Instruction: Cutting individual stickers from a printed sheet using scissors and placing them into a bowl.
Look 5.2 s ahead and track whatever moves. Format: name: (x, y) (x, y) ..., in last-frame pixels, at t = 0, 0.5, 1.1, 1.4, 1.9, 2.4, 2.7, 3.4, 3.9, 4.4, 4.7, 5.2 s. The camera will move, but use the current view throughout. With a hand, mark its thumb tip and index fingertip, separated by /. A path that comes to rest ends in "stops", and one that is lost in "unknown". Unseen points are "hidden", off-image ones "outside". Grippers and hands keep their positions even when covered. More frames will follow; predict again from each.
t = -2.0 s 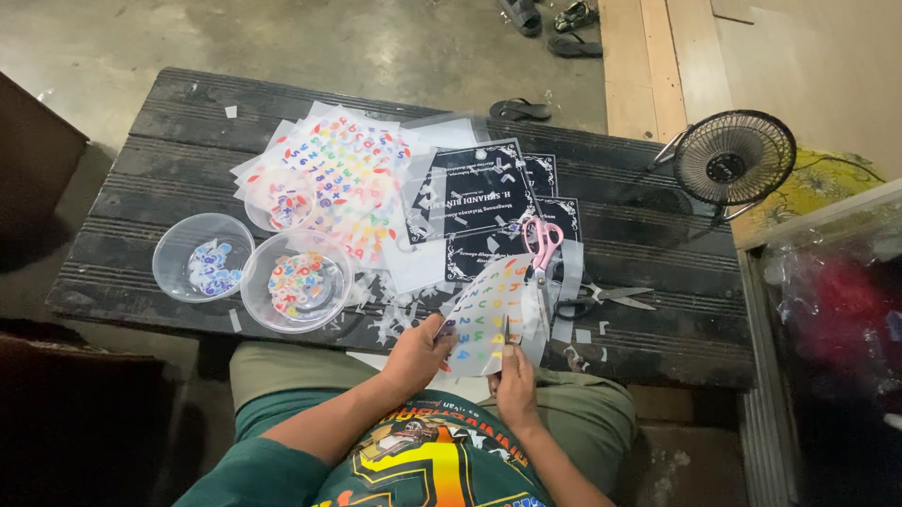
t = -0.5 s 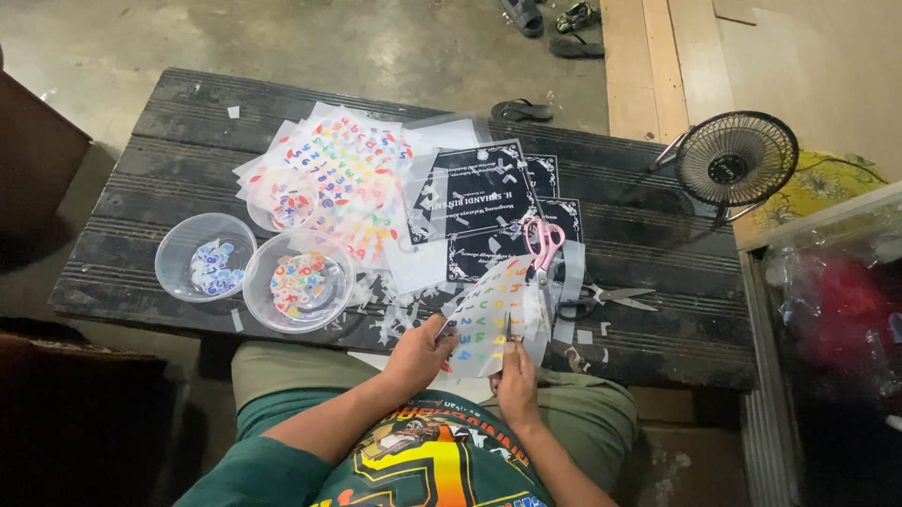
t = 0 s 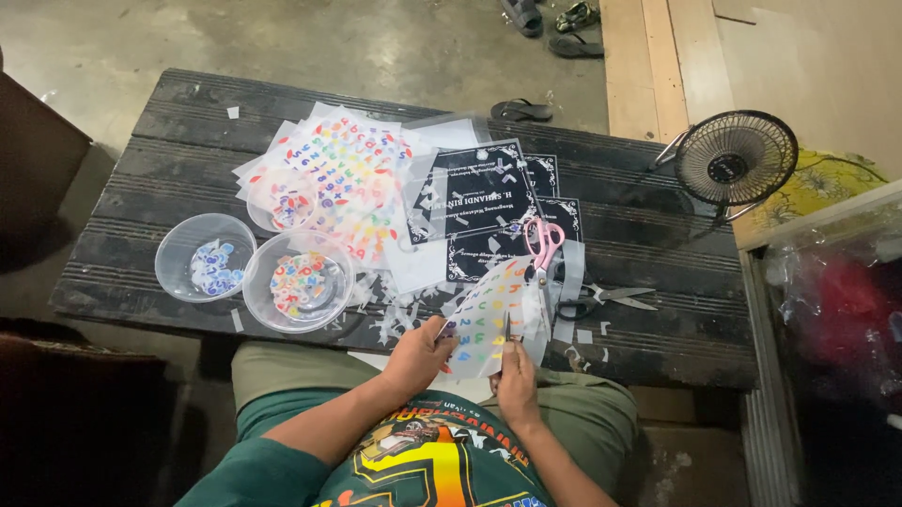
translucent sheet of rainbow letter and number stickers: (488, 314) (455, 294) (497, 291) (486, 293) (466, 276) (466, 281) (464, 281) (470, 281) stops
purple-handled scissors: (507, 346) (526, 352) (513, 334) (503, 334) (476, 359) (473, 348) (475, 344) stops
left hand: (454, 340)/(449, 340) (427, 314)/(426, 322) (473, 346)/(463, 338) (469, 335)/(461, 345) (454, 307)/(447, 320) (466, 316)/(457, 326) (467, 314)/(461, 328) (468, 315)/(461, 329) (469, 315)/(462, 331) stops
right hand: (509, 345)/(490, 355) (514, 348)/(502, 345) (491, 320)/(496, 330) (485, 322)/(486, 332) (481, 352)/(462, 359) (476, 343)/(469, 369) (480, 342)/(468, 358) (480, 339)/(468, 367) (477, 340)/(473, 369) stops

